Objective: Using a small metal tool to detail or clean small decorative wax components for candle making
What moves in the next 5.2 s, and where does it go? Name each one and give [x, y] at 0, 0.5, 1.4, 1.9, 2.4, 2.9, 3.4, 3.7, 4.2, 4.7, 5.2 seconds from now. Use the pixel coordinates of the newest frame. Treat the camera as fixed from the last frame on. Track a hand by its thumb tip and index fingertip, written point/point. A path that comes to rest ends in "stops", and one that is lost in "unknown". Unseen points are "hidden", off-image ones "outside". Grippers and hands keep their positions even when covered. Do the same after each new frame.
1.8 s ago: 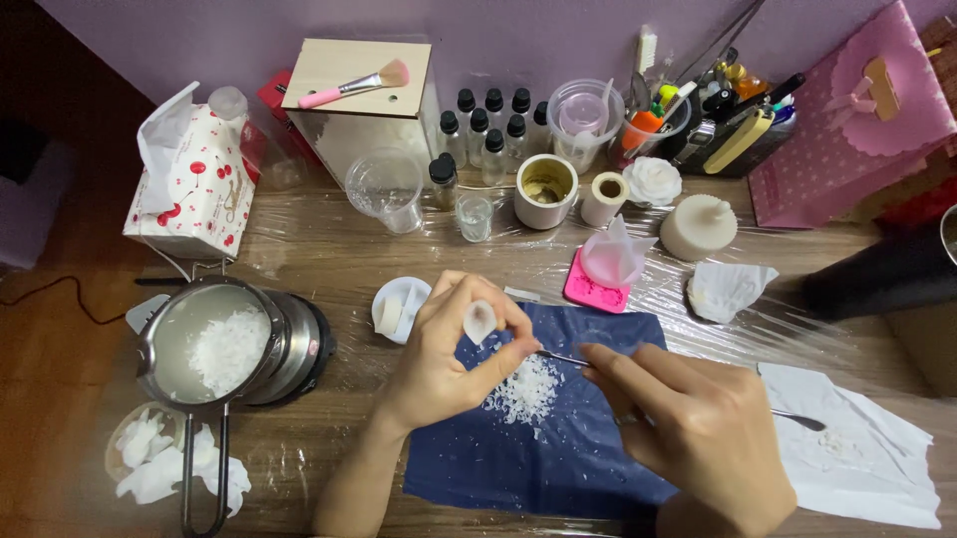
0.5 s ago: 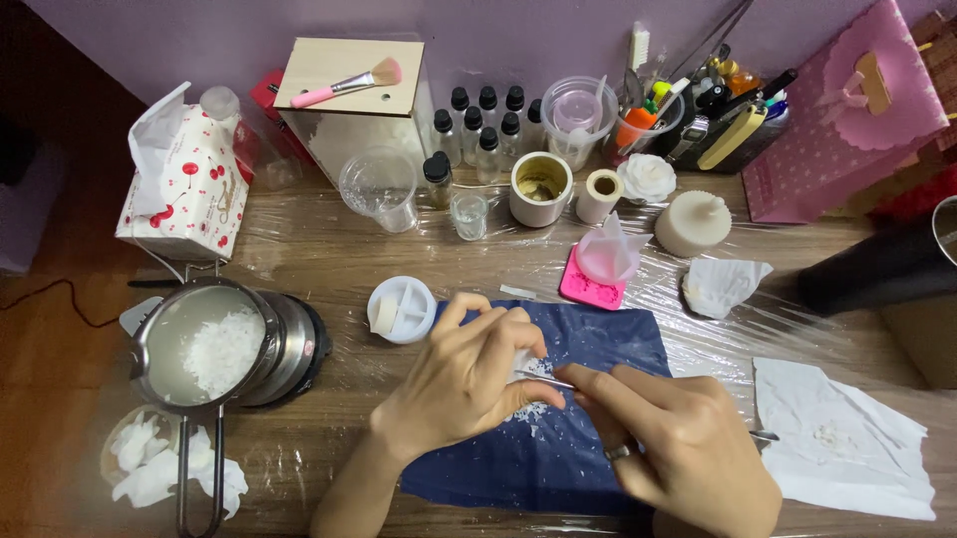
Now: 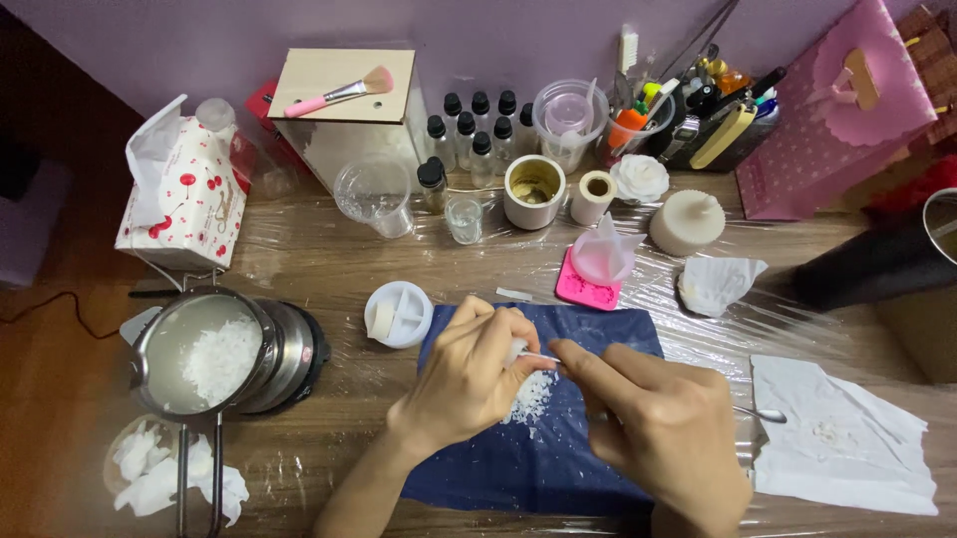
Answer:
small white wax petal: [516, 350] [498, 361] [498, 338] [497, 337] [495, 333] [501, 336] [489, 305] [496, 314] [502, 326] stops
thin metal sculpting tool: [546, 359] [533, 354] [551, 347] [545, 350] [541, 349] [529, 346] [539, 337] [541, 340] [547, 350] stops
left hand: [556, 359]/[525, 345] [542, 368]/[494, 372] [494, 367]/[501, 329] [490, 355]/[506, 328] [489, 345]/[507, 329] [488, 341]/[516, 331] [475, 309]/[504, 293] [489, 326]/[514, 305] [495, 340]/[517, 313] stops
right hand: [604, 376]/[559, 343] [598, 367]/[544, 347] [584, 347]/[567, 328] [585, 356]/[565, 332] [572, 353]/[557, 335] [554, 353]/[541, 331] [566, 346]/[554, 325] [565, 347]/[558, 326] [570, 355]/[563, 336] [577, 361]/[566, 341] [567, 362]/[560, 342]

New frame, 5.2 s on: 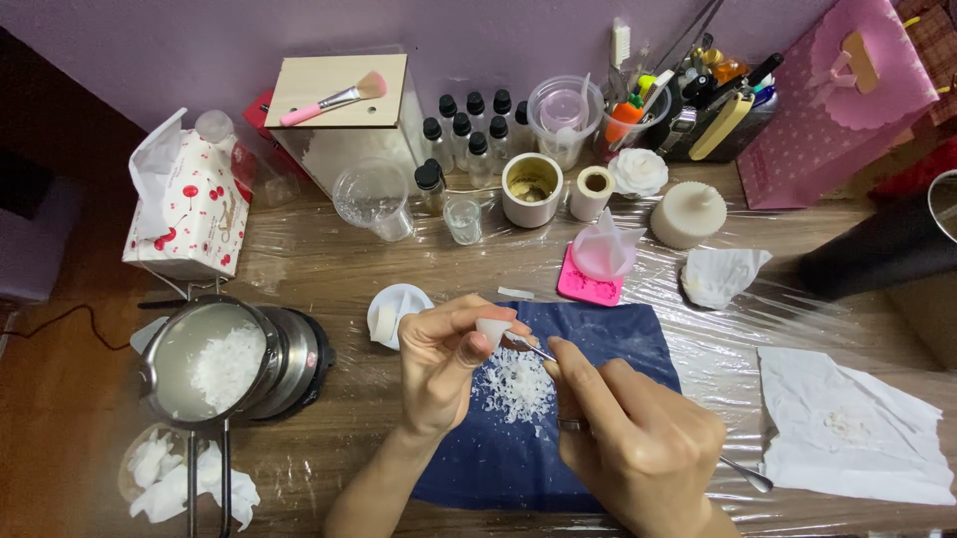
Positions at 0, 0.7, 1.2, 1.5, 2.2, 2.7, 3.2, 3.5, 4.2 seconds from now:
small white wax petal: [492, 332] [498, 330] [499, 329] [501, 327] [468, 297] [487, 329] [471, 331] [492, 335] [501, 342]
thin metal sculpting tool: [541, 353] [541, 353] [541, 352] [541, 352] [533, 353] [534, 366] [549, 377] [552, 362] [557, 357]
left hand: [486, 338]/[512, 319] [492, 334]/[519, 321] [492, 332]/[522, 319] [492, 332]/[522, 317] [455, 297]/[483, 292] [465, 327]/[507, 316] [451, 333]/[490, 316] [475, 340]/[515, 313] [495, 348]/[523, 326]
right hand: [561, 359]/[553, 339] [559, 360]/[555, 341] [557, 360]/[555, 342] [558, 359]/[554, 340] [557, 358]/[544, 337] [561, 362]/[556, 355] [558, 375]/[563, 359] [567, 366]/[570, 344] [570, 363]/[575, 346]

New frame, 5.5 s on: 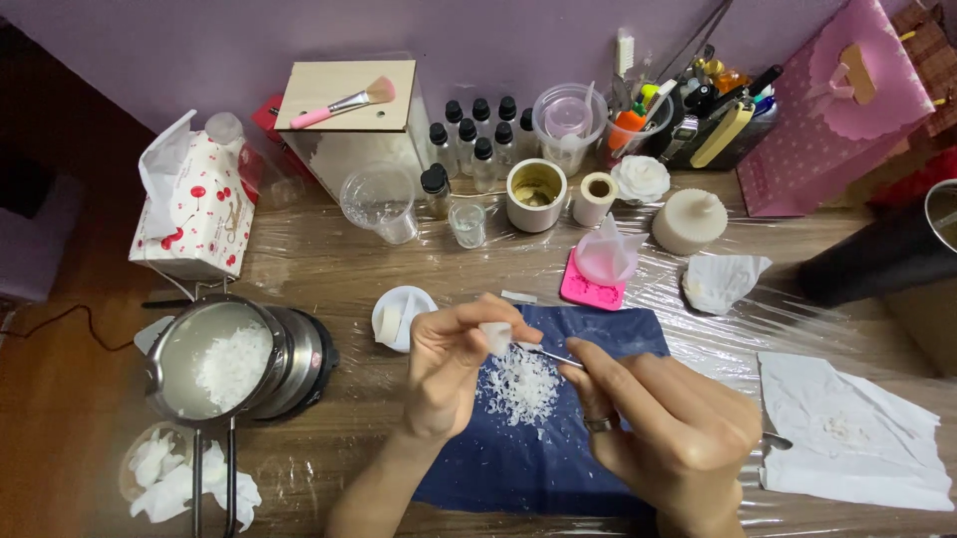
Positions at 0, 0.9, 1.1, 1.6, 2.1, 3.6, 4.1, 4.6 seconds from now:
small white wax petal: [496, 336] [509, 344] [515, 344] [524, 351] [489, 313] [490, 300] [490, 300] [490, 333]
thin metal sculpting tool: [558, 359] [560, 357] [561, 356] [555, 359] [558, 331] [582, 403] [553, 348] [525, 359]
left hand: [482, 337]/[515, 322] [509, 351]/[531, 324] [516, 348]/[534, 321] [521, 351]/[547, 338] [506, 331]/[498, 302] [487, 315]/[494, 285] [492, 319]/[501, 262] [492, 367]/[503, 316]
right hand: [576, 364]/[572, 343] [576, 358]/[578, 351] [575, 357]/[580, 348] [570, 366]/[572, 348] [615, 366]/[566, 329] [529, 418]/[610, 419] [587, 377]/[556, 344] [545, 369]/[529, 331]

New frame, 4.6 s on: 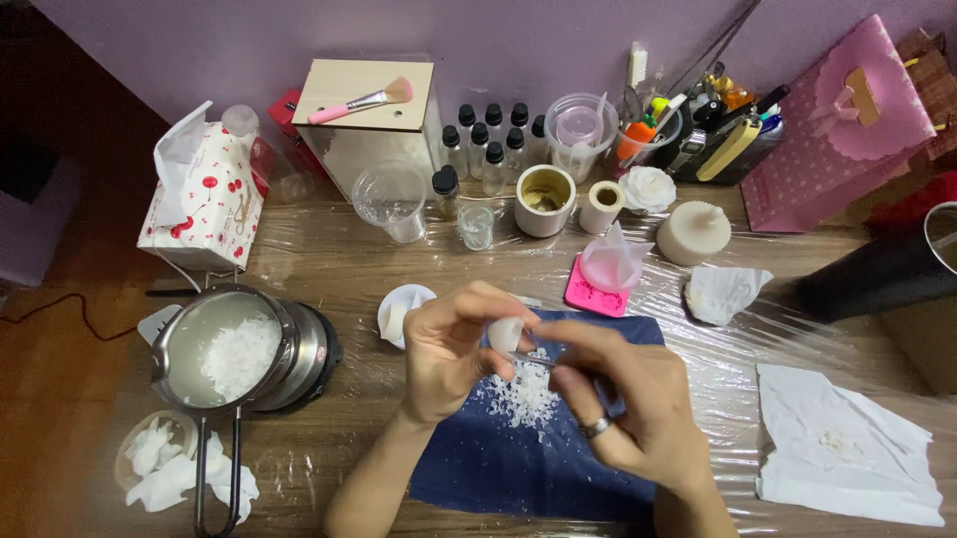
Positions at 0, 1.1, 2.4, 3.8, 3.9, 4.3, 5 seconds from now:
small white wax petal: [505, 333] [515, 350] [513, 335] [520, 348] stops
left hand: [508, 365]/[518, 316] [515, 376]/[509, 338] [522, 357]/[503, 328] [515, 358]/[514, 350] [509, 353]/[512, 350] [500, 353]/[514, 355] [497, 345]/[513, 345]
right hand: [558, 371]/[544, 332] [549, 373]/[527, 334] [542, 365]/[524, 317] [543, 370]/[527, 326] [541, 371]/[526, 331] [542, 367]/[520, 334] [543, 363]/[519, 328]

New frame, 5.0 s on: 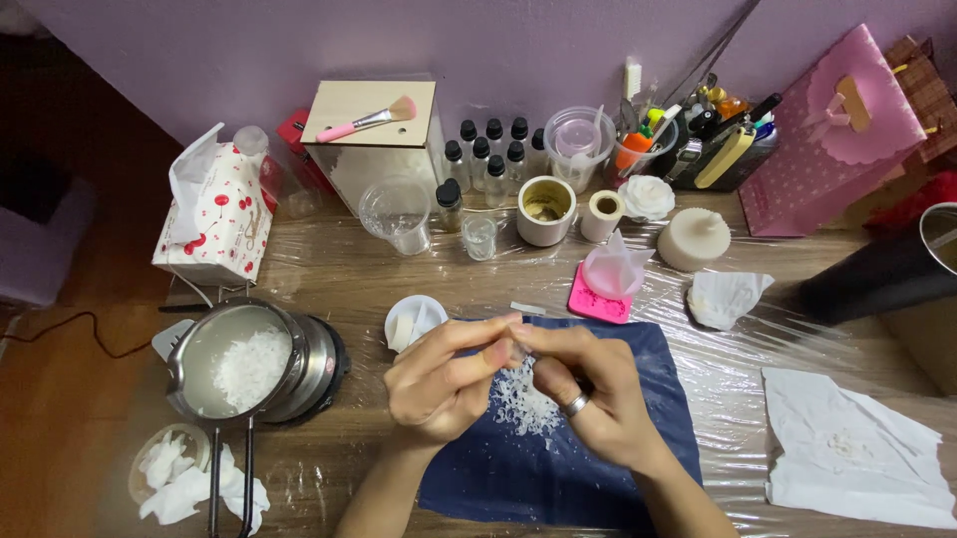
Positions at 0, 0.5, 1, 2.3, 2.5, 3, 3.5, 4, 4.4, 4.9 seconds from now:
small white wax petal: [516, 353] [519, 350] [504, 361] [519, 374] [521, 372] [512, 339] [504, 329] [514, 366] [514, 387] [513, 389]
thin metal sculpting tool: [528, 353] [535, 373] [525, 390] [534, 383] [544, 376] [569, 357] [583, 377] [540, 395] stops
left hand: [497, 350]/[512, 349] [504, 356]/[508, 354] [505, 376]/[498, 331] [522, 392]/[515, 352] [531, 393]/[522, 352] [522, 369]/[501, 327] [500, 357]/[496, 316] [513, 375]/[510, 349] [514, 399]/[507, 367] [515, 408]/[510, 368]
right hand: [542, 367]/[518, 334] [547, 372]/[522, 326] [538, 393]/[522, 343] [544, 379]/[522, 362] [548, 371]/[525, 364] [629, 401]/[561, 333] [610, 404]/[571, 331] [549, 405]/[535, 343] [550, 419]/[527, 361] [550, 409]/[530, 368]

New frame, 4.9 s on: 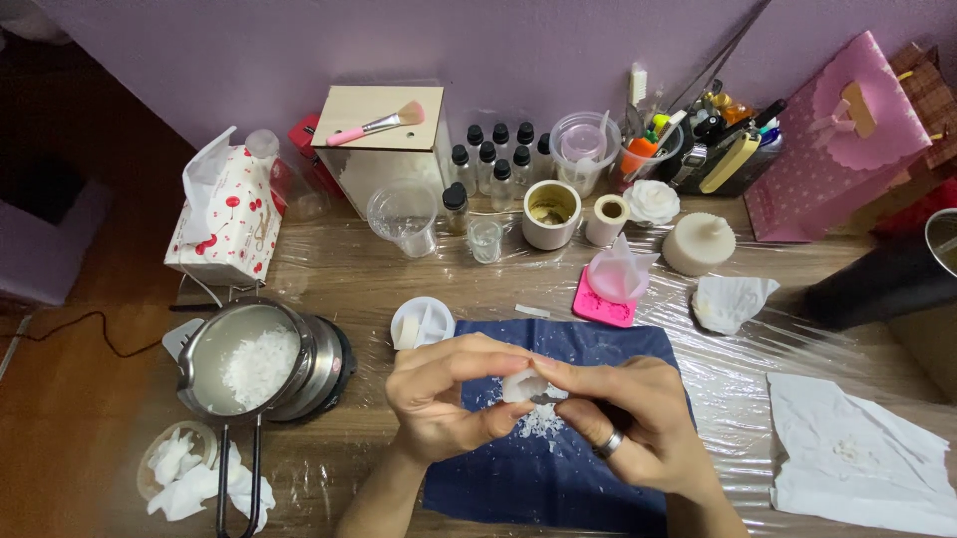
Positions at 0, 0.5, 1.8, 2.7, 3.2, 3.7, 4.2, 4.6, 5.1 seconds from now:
small white wax petal: [523, 386] [523, 382] [533, 388] [527, 394] [517, 366] [526, 364] [522, 381] [532, 380] [522, 372]
thin metal sculpting tool: [549, 399] [549, 390] [566, 384] [565, 394] [565, 385] [551, 389] [544, 399] [552, 380] [546, 397]
left hand: [525, 404]/[520, 365] [532, 398]/[526, 360] [537, 404]/[524, 370] [536, 403]/[524, 376] [499, 371]/[505, 344] [531, 383]/[516, 343] [527, 393]/[515, 369] [544, 397]/[524, 365] [532, 378]/[522, 356]
right hand: [559, 406]/[539, 366] [566, 394]/[542, 363] [613, 414]/[542, 356] [577, 397]/[538, 368] [576, 388]/[549, 348] [556, 396]/[537, 336] [553, 401]/[531, 360] [581, 385]/[535, 356] [552, 403]/[535, 356]

